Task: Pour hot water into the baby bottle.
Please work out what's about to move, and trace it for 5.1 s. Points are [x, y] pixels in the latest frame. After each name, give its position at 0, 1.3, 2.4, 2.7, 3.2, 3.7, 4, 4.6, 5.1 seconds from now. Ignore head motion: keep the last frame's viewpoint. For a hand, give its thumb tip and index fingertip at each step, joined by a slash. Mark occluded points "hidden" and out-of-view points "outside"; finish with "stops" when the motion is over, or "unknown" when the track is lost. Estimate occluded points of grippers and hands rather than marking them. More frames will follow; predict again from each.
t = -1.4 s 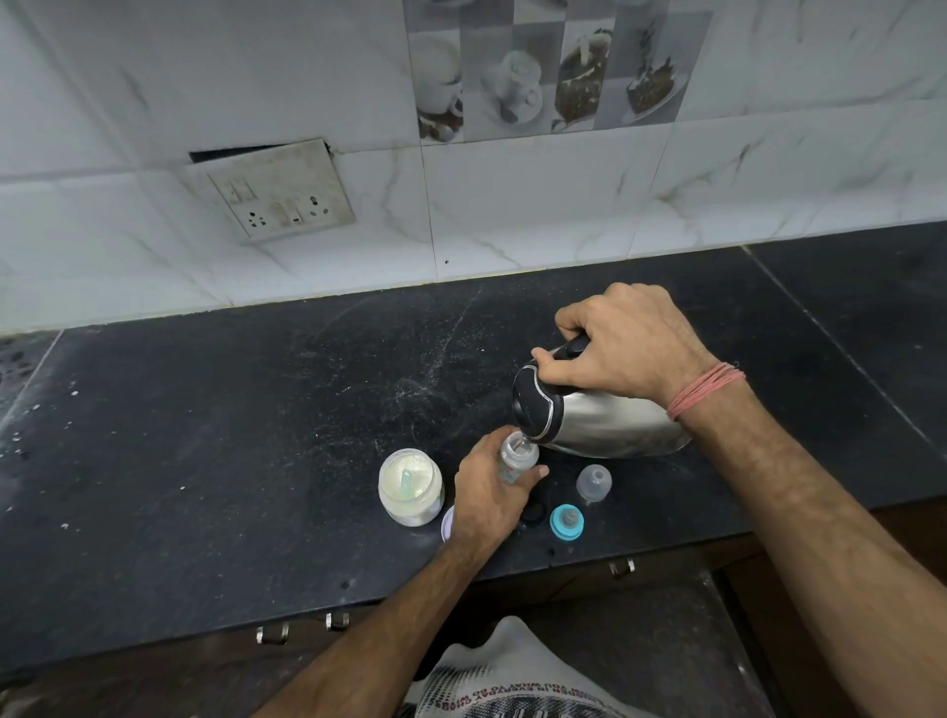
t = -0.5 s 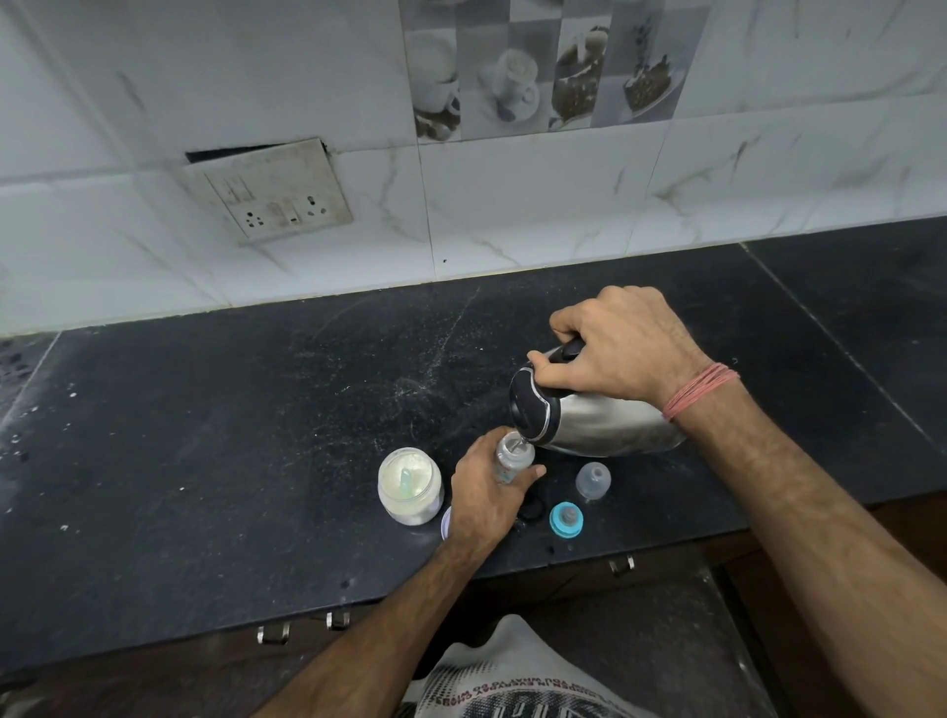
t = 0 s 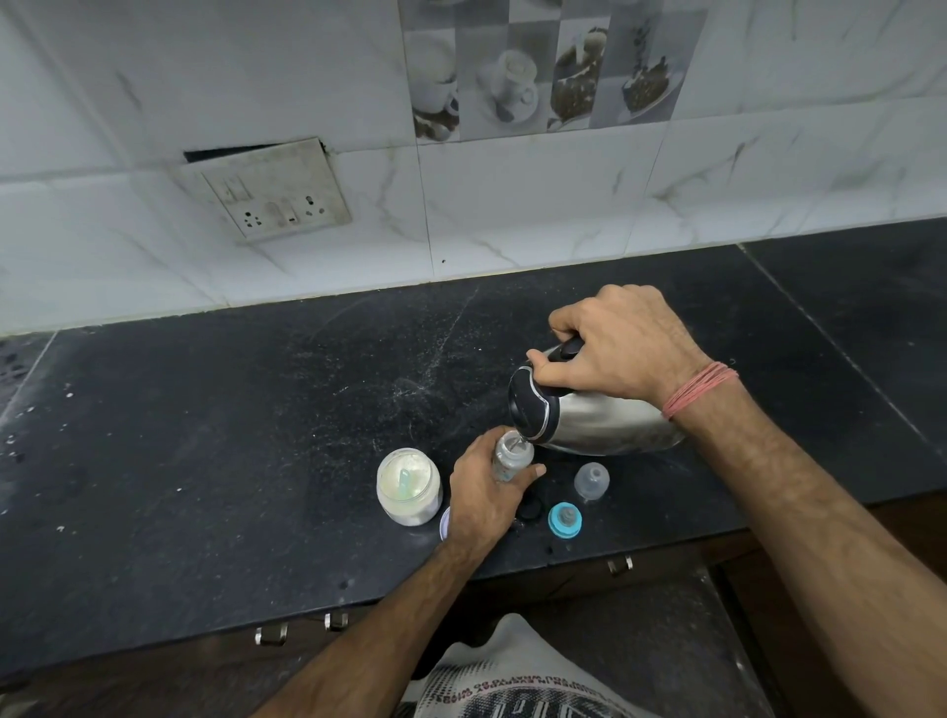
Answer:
steel electric kettle: [592, 413] [587, 414] [591, 414] [589, 415] [587, 419] [585, 418] [587, 418] [596, 413] [572, 373]
right hand: [532, 352]/[595, 346] [528, 350]/[588, 348] [529, 349]/[590, 344] [527, 349]/[587, 346] [522, 353]/[584, 350] [518, 351]/[580, 349] [519, 352]/[581, 348] [550, 334]/[617, 338] [593, 280]/[629, 323]

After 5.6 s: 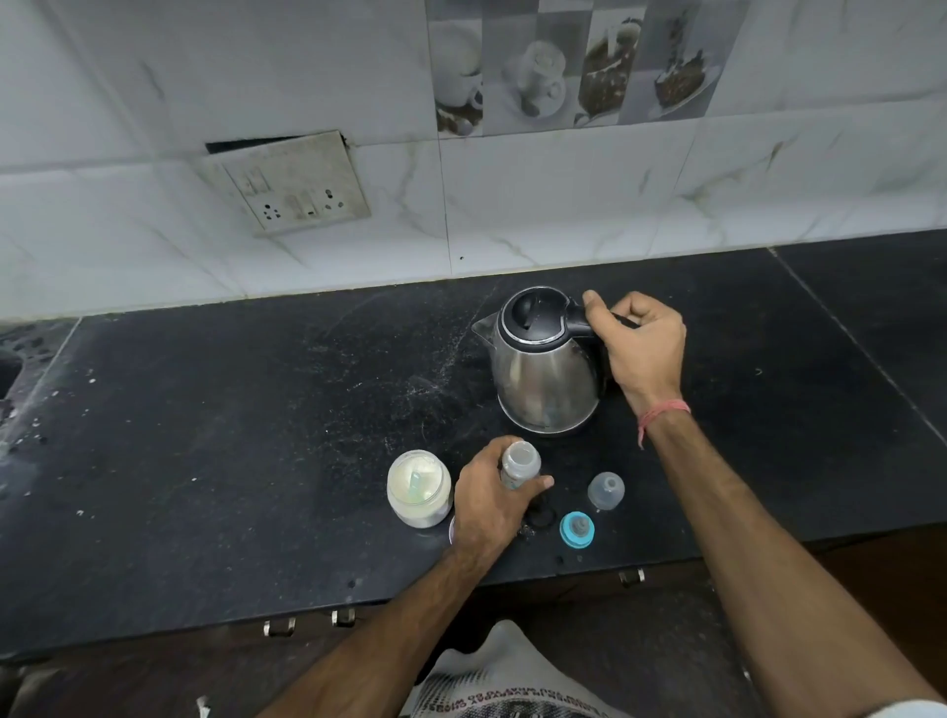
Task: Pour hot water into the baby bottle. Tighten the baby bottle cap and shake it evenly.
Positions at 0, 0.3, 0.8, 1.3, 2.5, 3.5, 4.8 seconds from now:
steel electric kettle: [545, 366] [518, 366] [498, 370] [497, 380] stops
blue bottle ring with nipple: [577, 529] [577, 529] [577, 529] [577, 529] [575, 523] [523, 465] [524, 463]
right hand: [589, 293]/[614, 337] [570, 306]/[591, 345] [548, 306]/[569, 338] [543, 314]/[556, 347] [562, 535]/[560, 509] [530, 471]/[520, 442] [513, 484]/[518, 443]

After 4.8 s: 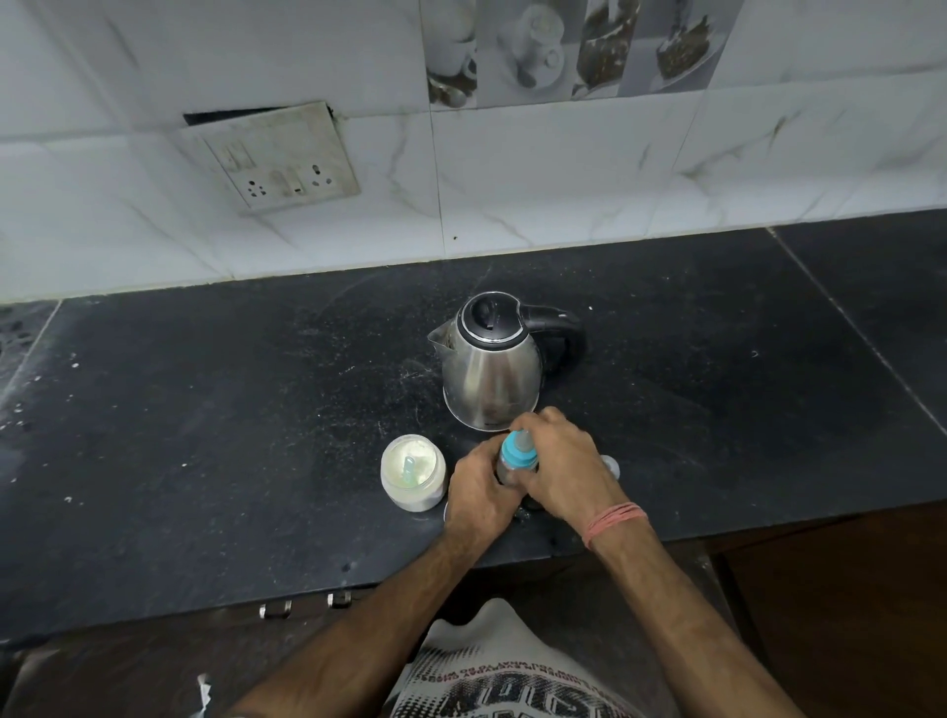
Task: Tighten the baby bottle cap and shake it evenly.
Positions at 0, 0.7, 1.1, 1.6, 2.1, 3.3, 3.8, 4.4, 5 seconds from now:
right hand: [507, 470]/[513, 429] [485, 461]/[539, 439] [517, 472]/[508, 426] [495, 467]/[531, 436] [497, 465]/[526, 436] [525, 478]/[496, 444] [529, 481]/[498, 452] [488, 465]/[538, 433] [494, 459]/[509, 433]

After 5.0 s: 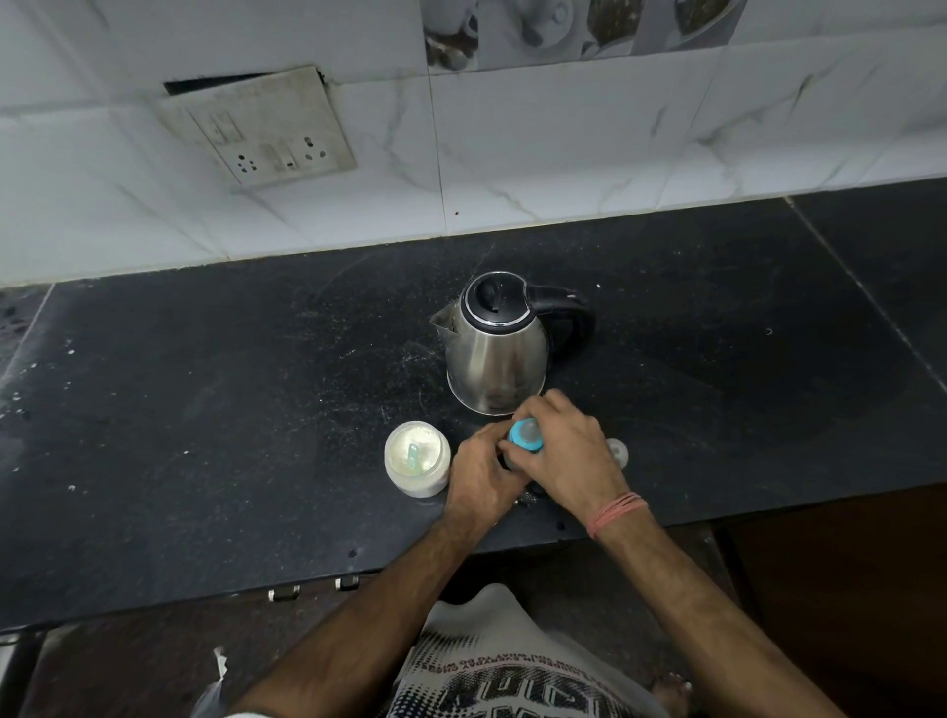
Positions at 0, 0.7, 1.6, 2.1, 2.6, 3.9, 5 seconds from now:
clear baby bottle: [515, 457] [519, 460] [520, 458] [521, 458] [518, 458] [518, 463] [567, 439]
blue bottle ring with nipple: [527, 434] [530, 434] [530, 433] [530, 433] [530, 434] [522, 441] [608, 408]
clear dome bottle cap: [616, 453] [616, 453] [605, 450] [599, 449] [533, 430] [523, 436] [624, 399]
left hand: [535, 460]/[532, 429] [544, 459]/[531, 426] [558, 465]/[524, 422] [557, 467]/[523, 421] [537, 455]/[532, 422] [524, 473]/[523, 432] [577, 512]/[527, 430]
right hand: [502, 445]/[517, 419] [509, 447]/[535, 413] [568, 426]/[568, 412] [588, 458]/[591, 422] [521, 447]/[525, 408] [505, 467]/[514, 404] [570, 419]/[629, 366]

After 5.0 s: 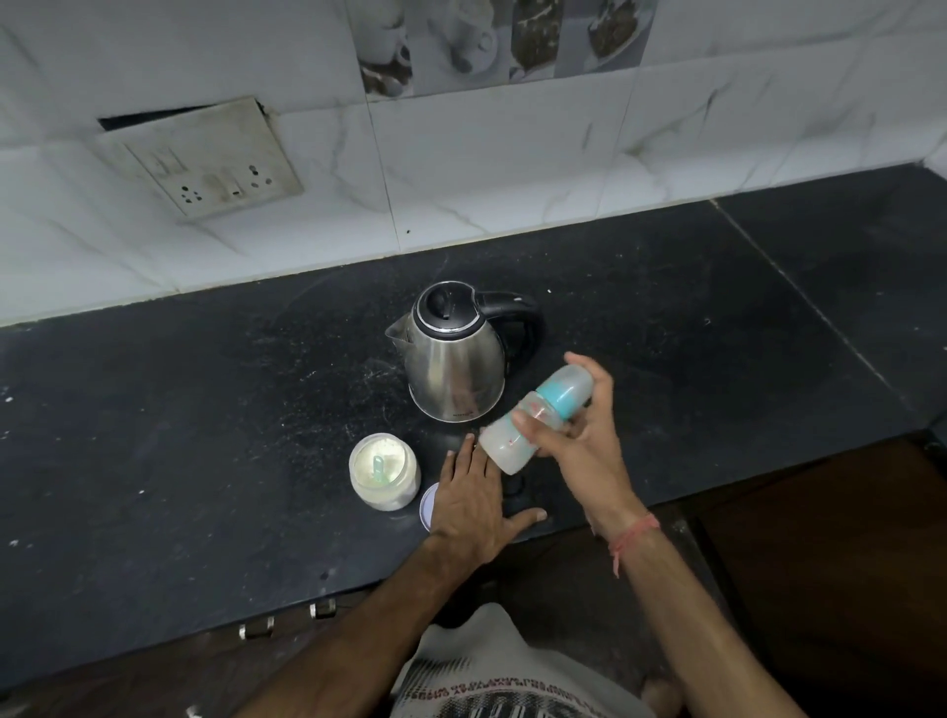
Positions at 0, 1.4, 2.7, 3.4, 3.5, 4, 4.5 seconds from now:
clear baby bottle: [522, 432] [562, 398] [554, 411] [525, 436] [517, 449] [531, 433] [548, 414]
blue bottle ring with nipple: [558, 398] [613, 387] [604, 390] [562, 401] [551, 409] [569, 395] [596, 386]
clear dome bottle cap: [570, 388] [629, 384] [621, 384] [577, 389] [561, 397] [582, 383] [611, 379]
right hand: [523, 412]/[574, 358] [572, 385]/[618, 356] [567, 390]/[613, 354] [530, 409]/[570, 362] [524, 415]/[558, 368] [539, 405]/[575, 355] [560, 393]/[599, 353]

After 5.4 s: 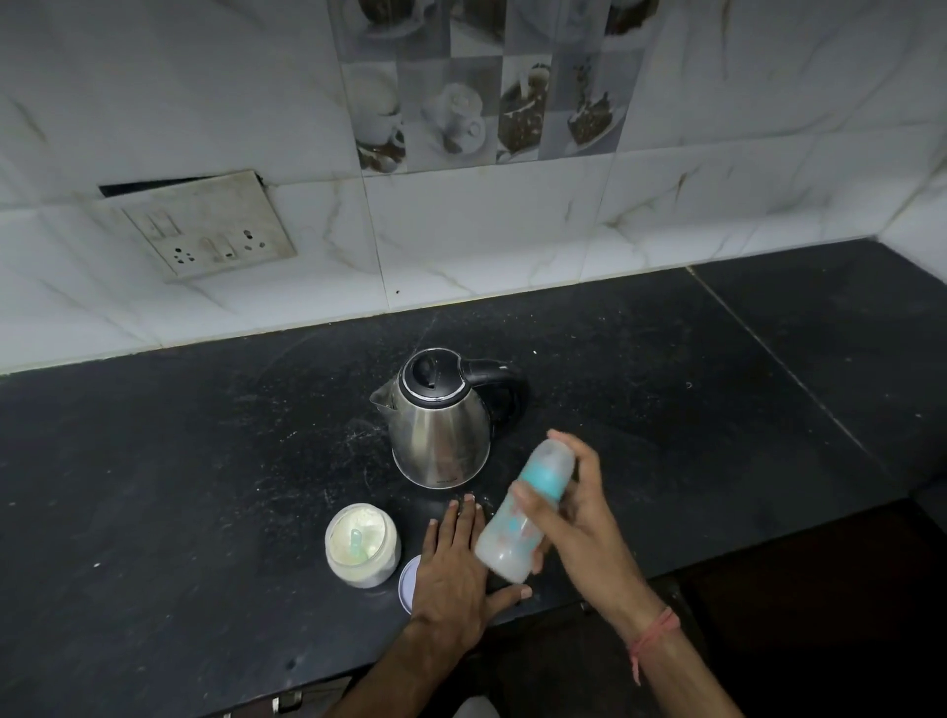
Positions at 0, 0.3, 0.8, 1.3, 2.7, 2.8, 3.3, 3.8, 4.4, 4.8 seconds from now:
clear baby bottle: [518, 530] [509, 541] [506, 539] [534, 530] [522, 540] [545, 503] [534, 483] [535, 507] [580, 489] [518, 541]
blue bottle ring with nipple: [543, 480] [530, 488] [533, 489] [566, 485] [556, 491] [598, 478] [590, 460] [586, 472] [643, 477] [559, 500]
clear dome bottle cap: [550, 465] [536, 472] [542, 473] [576, 471] [567, 477] [612, 472] [603, 456] [600, 466] [659, 474] [575, 488]
left hand: [528, 586]/[480, 496] [531, 581]/[481, 497] [534, 590]/[484, 524] [530, 581]/[478, 495] stops
right hand: [522, 490]/[556, 431] [509, 497]/[538, 435] [514, 497]/[546, 442] [550, 489]/[582, 443] [541, 496]/[573, 444] [568, 484]/[601, 445] [561, 462]/[591, 423] [566, 473]/[598, 431] [606, 471]/[644, 435] [543, 501]/[579, 447]

